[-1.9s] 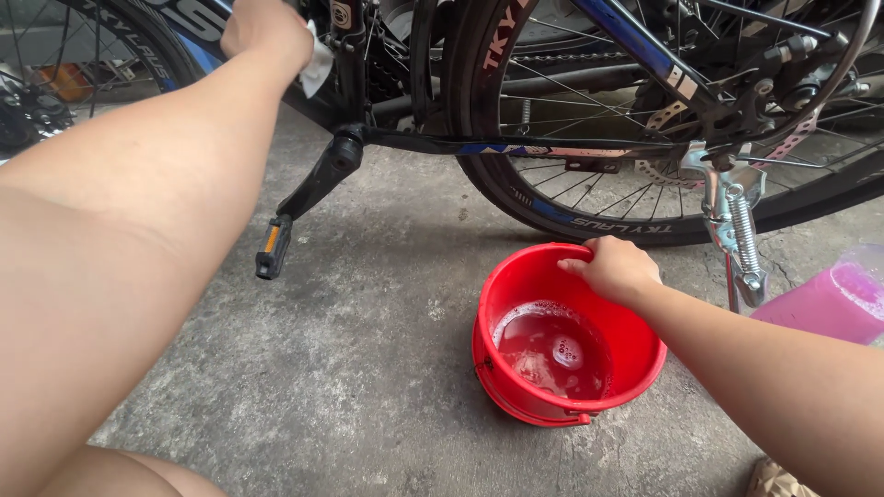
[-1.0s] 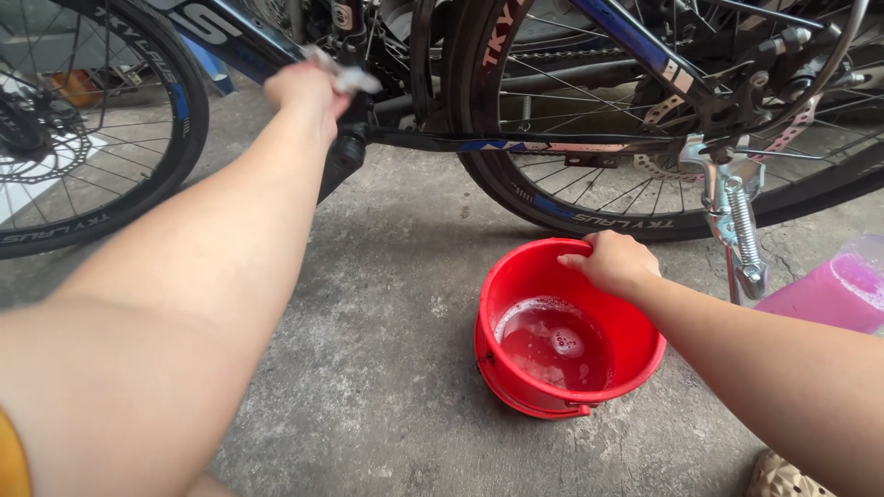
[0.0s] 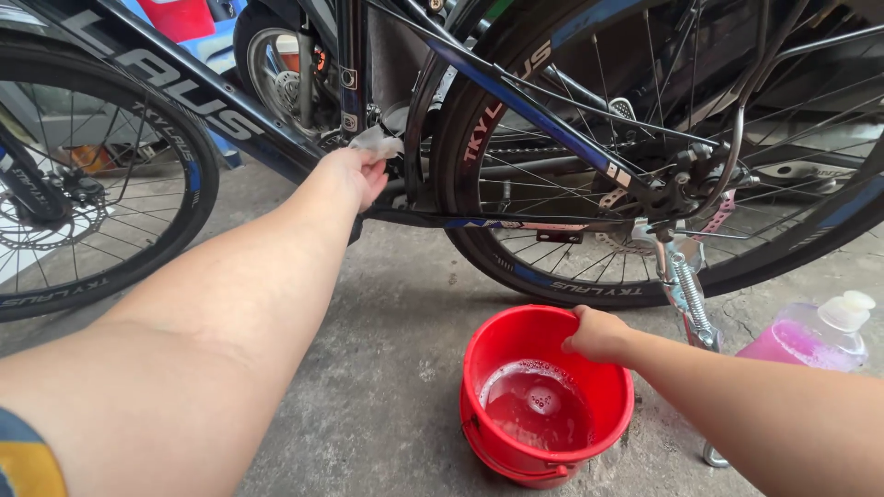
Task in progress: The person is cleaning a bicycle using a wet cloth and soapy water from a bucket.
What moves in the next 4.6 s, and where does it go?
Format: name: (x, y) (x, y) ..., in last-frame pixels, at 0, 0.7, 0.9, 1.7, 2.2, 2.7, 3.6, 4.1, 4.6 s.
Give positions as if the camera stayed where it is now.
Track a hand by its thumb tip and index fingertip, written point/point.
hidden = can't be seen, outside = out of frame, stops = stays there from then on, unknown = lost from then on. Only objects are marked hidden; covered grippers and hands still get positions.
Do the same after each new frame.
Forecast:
white cleaning cloth: (376, 144) (356, 160) (362, 163) (340, 223) (319, 264) (246, 258) (256, 320) (253, 315) (286, 287)
red plastic bucket: (546, 395) (542, 393) (541, 394) (540, 391) (535, 386) stops
left hand: (371, 154)/(372, 150) (350, 162)/(344, 162) (353, 163)/(347, 161) (322, 226)/(328, 215) (307, 258)/(298, 255) (253, 263)/(250, 261) (241, 310)/(241, 307) (241, 309)/(241, 309) (280, 276)/(278, 276)

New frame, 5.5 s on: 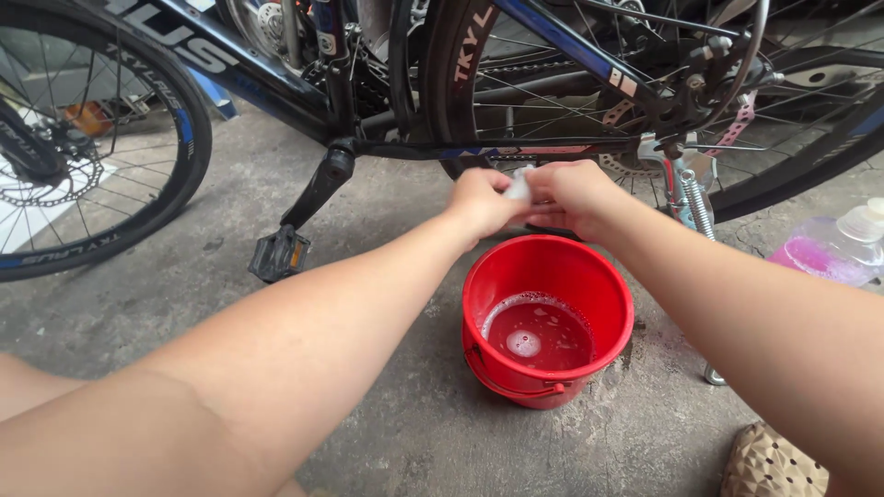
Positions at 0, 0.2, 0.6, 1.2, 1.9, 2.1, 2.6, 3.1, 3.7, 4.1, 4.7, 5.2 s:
white cleaning cloth: (519, 188) (526, 140) (528, 143) (512, 148) (436, 159) (473, 164) (515, 165) (552, 196) (559, 173) (621, 164) (635, 220) (721, 190)
red plastic bucket: (544, 320) (544, 320) (548, 331) (546, 322) (548, 319) (547, 319) (548, 321) (552, 321) (549, 325) (550, 330) (557, 346) (557, 346)
left hand: (525, 198)/(519, 186) (520, 158)/(520, 140) (518, 149)/(512, 146) (502, 160)/(516, 149) (380, 152)/(395, 162) (395, 160)/(408, 166) (433, 166)/(443, 168) (542, 170)/(546, 169) (552, 169)/(555, 168) (614, 164)/(618, 158) (587, 217)/(604, 207) (581, 255)/(596, 246)
right hand: (527, 174)/(526, 179) (557, 199)/(552, 203) (572, 266)/(586, 251) (574, 278)/(591, 255) (576, 276)/(593, 257) (577, 276)/(593, 257) (577, 277)/(592, 259) (577, 278)/(593, 263) (575, 282)/(589, 267) (593, 262)/(597, 255) (652, 213)/(646, 213) (730, 212)/(734, 200)

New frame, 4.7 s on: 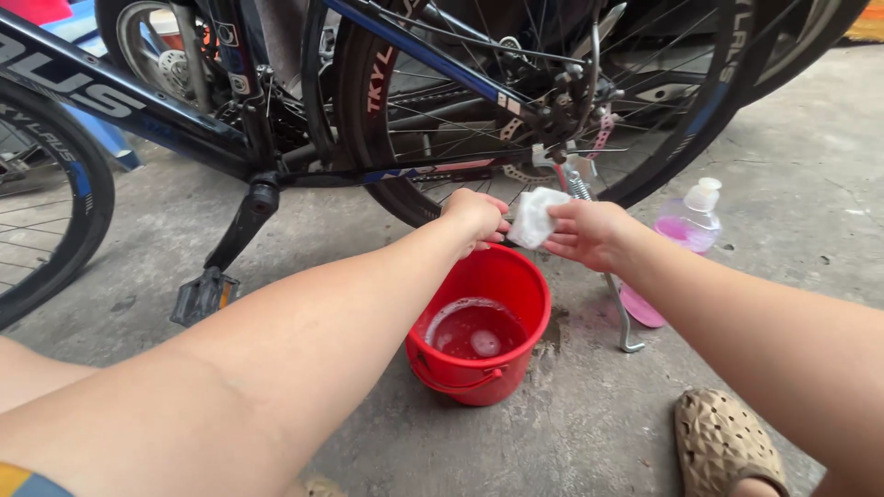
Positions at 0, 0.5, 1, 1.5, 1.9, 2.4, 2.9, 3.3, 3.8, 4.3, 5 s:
white cleaning cloth: (536, 217) (598, 184) (623, 160) (609, 176) (607, 181) (518, 229) (473, 322) (476, 313) (480, 303) (482, 288) (491, 274)
left hand: (496, 219)/(509, 209) (495, 253)/(507, 243) (503, 254)/(515, 245) (495, 239)/(507, 233) (502, 243)/(514, 238) (522, 239)/(520, 238) (465, 314)/(472, 308) (478, 387)/(474, 380) (485, 280)/(500, 296) (484, 249)/(480, 284) (491, 245)/(498, 259)
right hand: (547, 209)/(544, 209) (608, 201)/(610, 191) (644, 163)/(621, 156) (634, 171)/(619, 171) (635, 177)/(624, 173) (535, 222)/(527, 221) (534, 298)/(527, 281) (535, 299)/(527, 278) (536, 292)/(527, 279) (537, 291)/(528, 278) (533, 294)/(531, 273)

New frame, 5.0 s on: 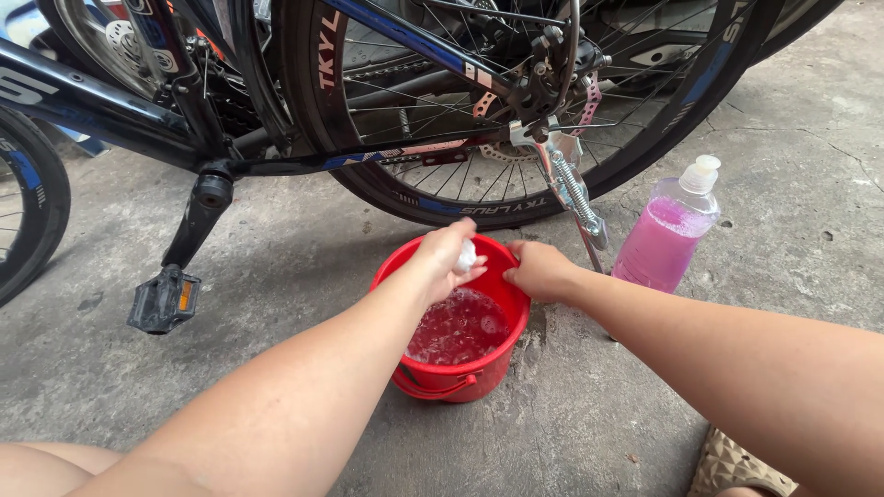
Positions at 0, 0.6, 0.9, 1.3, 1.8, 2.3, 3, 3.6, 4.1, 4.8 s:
white cleaning cloth: (466, 255) (457, 205) (456, 202) (480, 203) (476, 202) (366, 126) (343, 144) (480, 141) (474, 111) (516, 97)
left hand: (464, 225)/(472, 239) (456, 204)/(455, 196) (459, 201)/(450, 195) (471, 204)/(464, 194) (466, 206)/(463, 200) (377, 142)/(365, 126) (337, 149)/(339, 137) (480, 136)/(473, 118) (487, 124)/(469, 119) (512, 118)/(518, 96)
right hand: (508, 274)/(506, 252) (465, 213)/(469, 212) (475, 198)/(480, 197) (496, 183)/(497, 184) (488, 205)/(492, 184) (495, 194)/(492, 196) (501, 217)/(502, 215) (499, 216)/(500, 218) (504, 220)/(505, 223) (504, 222)/(505, 224)

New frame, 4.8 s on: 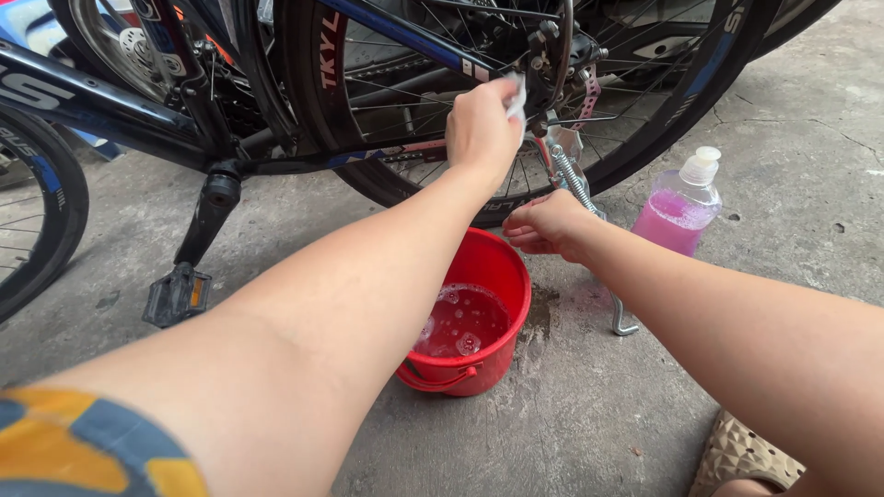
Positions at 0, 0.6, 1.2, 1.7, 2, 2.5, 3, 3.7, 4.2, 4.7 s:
white cleaning cloth: (517, 97) (529, 122) (512, 134) (529, 150) (529, 157) (510, 156) (506, 133) (476, 133) (514, 158) (530, 171)
left hand: (514, 117)/(519, 95) (520, 124)/(521, 103) (511, 147)/(512, 135) (522, 139)/(524, 140) (514, 153)/(519, 151) (491, 144)/(495, 147) (498, 130)/(501, 108) (476, 136)/(481, 129) (502, 156)/(505, 154) (518, 164)/(520, 162)

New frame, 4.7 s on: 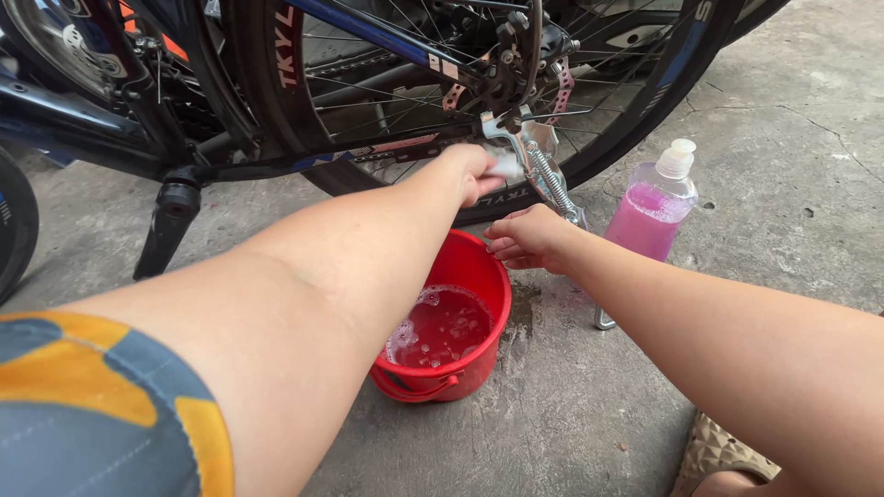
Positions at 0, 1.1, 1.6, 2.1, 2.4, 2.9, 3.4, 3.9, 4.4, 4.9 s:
white cleaning cloth: (504, 164) (352, 182) (380, 195) (410, 204) (428, 206) (433, 204) (379, 218) (383, 202) (348, 204) (290, 154)
red plastic bucket: (439, 318) (403, 322) (408, 321) (408, 322) (412, 321) (415, 316) (413, 316) (414, 322) (409, 326) (413, 332)
left hand: (492, 157)/(494, 155) (349, 176)/(349, 176) (376, 195)/(366, 190) (398, 194)/(392, 200) (413, 193)/(412, 200) (417, 194)/(416, 203) (391, 193)/(398, 200) (372, 200)/(380, 207) (334, 206)/(324, 206) (276, 159)/(268, 159)
right hand: (491, 230)/(486, 235) (450, 272)/(464, 253) (455, 276)/(467, 257) (453, 277)/(466, 260) (455, 275)/(466, 259) (457, 272)/(467, 259) (461, 273)/(471, 259) (459, 277)/(468, 261) (457, 280)/(468, 256) (459, 285)/(473, 264)

